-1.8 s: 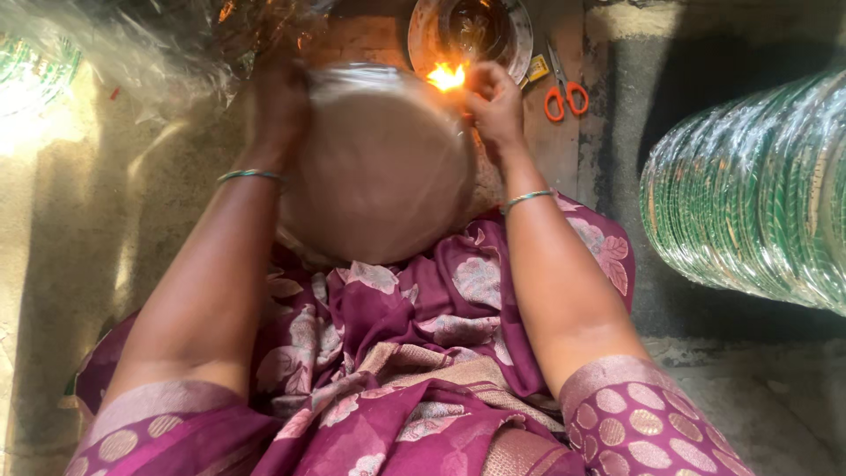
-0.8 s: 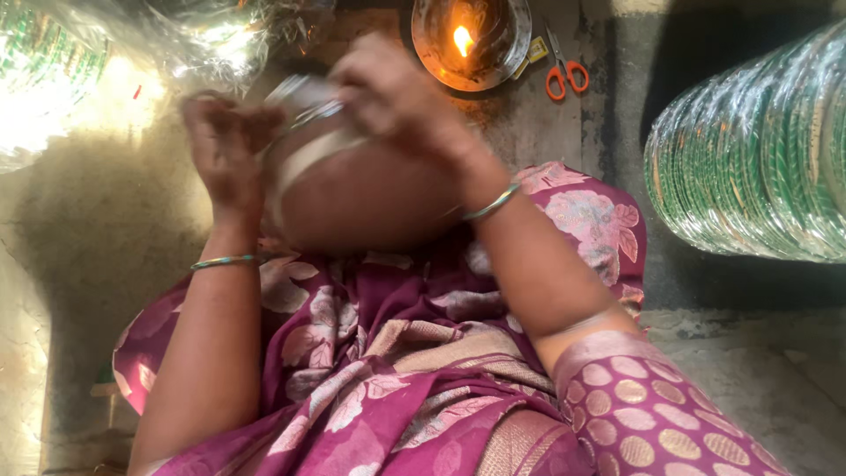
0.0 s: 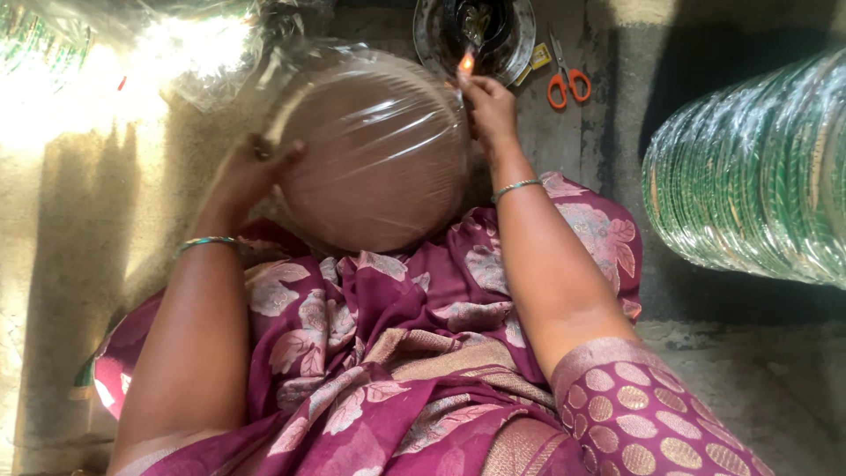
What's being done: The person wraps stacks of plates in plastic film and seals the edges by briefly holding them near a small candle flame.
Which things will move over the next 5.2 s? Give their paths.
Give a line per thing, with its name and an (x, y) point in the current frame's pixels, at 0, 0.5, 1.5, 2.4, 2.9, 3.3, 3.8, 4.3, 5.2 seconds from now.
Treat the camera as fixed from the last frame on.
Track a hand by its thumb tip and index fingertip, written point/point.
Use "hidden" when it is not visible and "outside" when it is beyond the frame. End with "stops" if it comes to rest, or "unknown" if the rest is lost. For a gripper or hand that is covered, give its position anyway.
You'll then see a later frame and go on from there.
green plate stack in clear plastic: (373, 152) (334, 140) (364, 166) (359, 134) (406, 136) (353, 147) (365, 169) (396, 137) (772, 32)
left hand: (301, 152)/(273, 143) (297, 176)/(248, 125) (219, 143)/(212, 169) (244, 81)/(244, 87) (306, 88)/(302, 92) (236, 64)/(242, 80) (329, 74)/(331, 81) (333, 160)/(312, 152) (350, 167)/(323, 101)
right hand: (464, 78)/(461, 83) (442, 104)/(438, 102) (505, 172)/(512, 168) (442, 64)/(442, 66) (485, 58)/(502, 55) (411, 98)/(403, 89) (370, 104)/(374, 97) (480, 64)/(476, 67) (659, 107)/(688, 97)

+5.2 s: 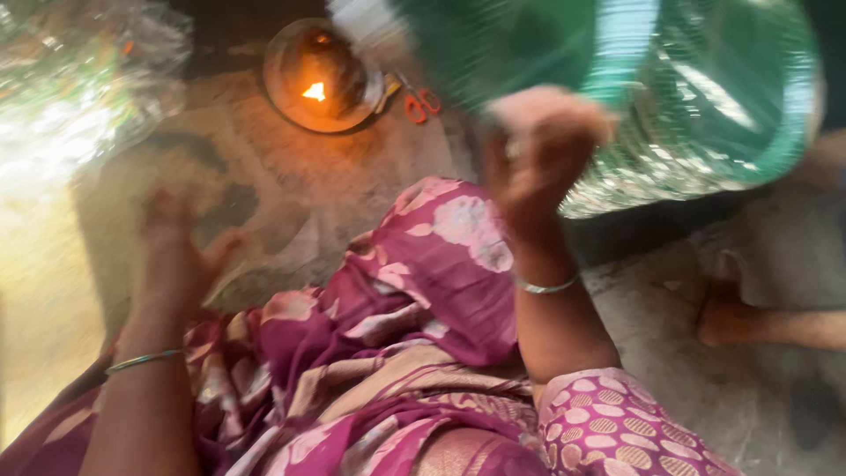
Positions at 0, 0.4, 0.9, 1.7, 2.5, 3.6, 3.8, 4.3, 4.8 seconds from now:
green plate stack in clear plastic: (529, 46) (771, 67) (764, 36) hidden hidden hidden hidden hidden hidden
green plate stack in clear plastic: hidden hidden hidden hidden (181, 230) (205, 171) (213, 178) (336, 246) (169, 187)
left hand: (243, 239)/(190, 185) (278, 276)/(267, 229) (277, 260)/(253, 223) outside outside (169, 256)/(181, 251) (178, 248)/(183, 243) outside outside
right hand: (484, 118)/(501, 105) (690, 105)/(722, 90) (639, 86)/(671, 66) (353, 221)/(349, 211) (307, 120)/(294, 119) (319, 180)/(320, 186) (329, 176)/(323, 177) (382, 112)/(385, 116) (271, 104)/(276, 110)

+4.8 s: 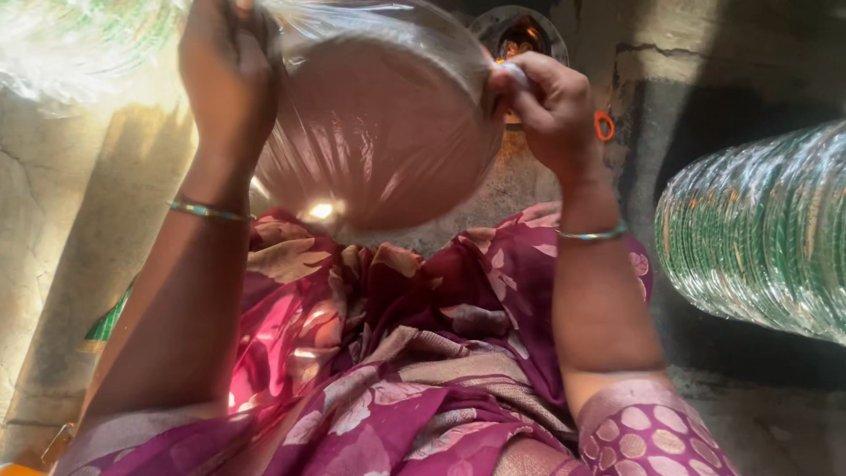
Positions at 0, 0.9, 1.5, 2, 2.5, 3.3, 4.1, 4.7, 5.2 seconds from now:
green plate stack in clear plastic: (377, 116) (400, 150) (395, 187) (427, 161) (403, 156) (371, 139) (420, 177) (389, 36) (418, 148)
left hand: (239, 5)/(238, 8) (326, 38)/(323, 52) (295, 79)/(306, 97) (345, 175)/(341, 180) (330, 148)/(304, 148) (306, 215)/(278, 171) (230, 50)/(224, 47) outside (327, 99)/(323, 99)
right hand: (501, 79)/(496, 85) (498, 89)/(513, 82) (335, 103)/(337, 97) (518, 86)/(513, 89) (505, 96)/(502, 100) (448, 189)/(454, 179) (572, 57)/(570, 67) (559, 70)/(569, 71) (494, 91)/(496, 82)

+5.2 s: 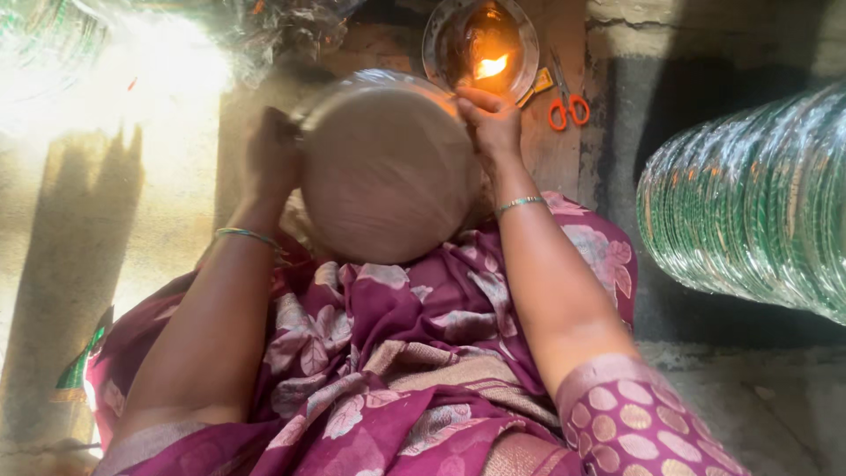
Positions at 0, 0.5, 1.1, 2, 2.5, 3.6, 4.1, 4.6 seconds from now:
green plate stack in clear plastic: (390, 168) (382, 163) (358, 201) (365, 156) outside hidden hidden hidden
left hand: (289, 128)/(286, 128) (276, 133)/(281, 129) (331, 102)/(335, 109) (315, 131)/(275, 86) (374, 236)/(379, 182) unknown
right hand: (462, 104)/(463, 94) (466, 96)/(480, 82) (369, 134)/(368, 124) (446, 117)/(427, 104) outside (612, 184)/(624, 176) (515, 192)/(518, 172) (440, 117)/(429, 110)

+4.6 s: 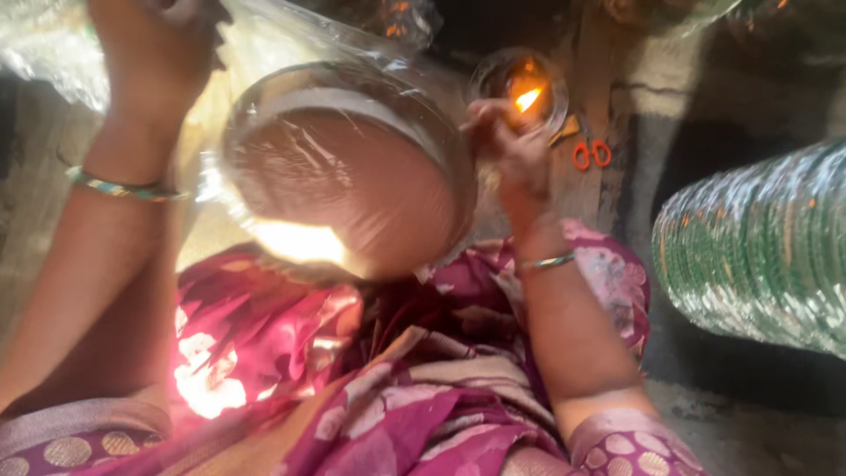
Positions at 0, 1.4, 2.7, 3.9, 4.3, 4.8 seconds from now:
green plate stack in clear plastic: (350, 169) (399, 145) (422, 146) (422, 197) (408, 182) (441, 166)
left hand: (199, 8)/(210, 26) (327, 189)/(323, 197) (371, 46)/(366, 40) (359, 101)/(356, 112) (276, 80)/(312, 104) (378, 178)/(354, 161)
right hand: (489, 121)/(480, 114) (497, 181)/(495, 176) (510, 102)/(510, 92) (382, 108)/(379, 104) (399, 117)/(403, 109) (528, 106)/(526, 108)

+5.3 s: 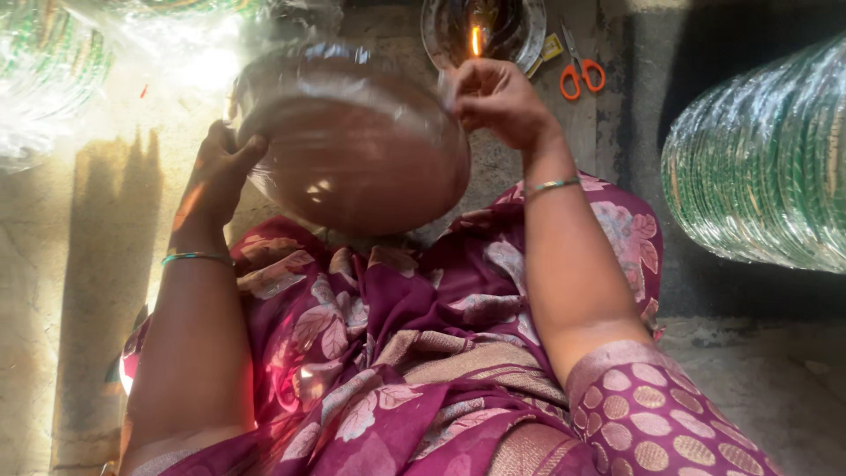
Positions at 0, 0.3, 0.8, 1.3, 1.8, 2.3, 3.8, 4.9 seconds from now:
green plate stack in clear plastic: (354, 139) (311, 136) (353, 126) (355, 131) (330, 24) (369, 136) (401, 142) (845, 8)
left hand: (266, 137)/(254, 138) (259, 158)/(207, 104) (300, 208)/(258, 154) (270, 184)/(257, 190) (162, 66)/(186, 77) (257, 99)/(254, 102) (310, 125)/(299, 121) (372, 211)/(376, 152)
right hand: (454, 101)/(457, 99) (444, 129)/(449, 120) (425, 162)/(434, 153) (470, 167)/(479, 171) (469, 83)/(468, 87) (455, 56)/(451, 54) (463, 46)/(461, 48) (798, 79)/(807, 51)

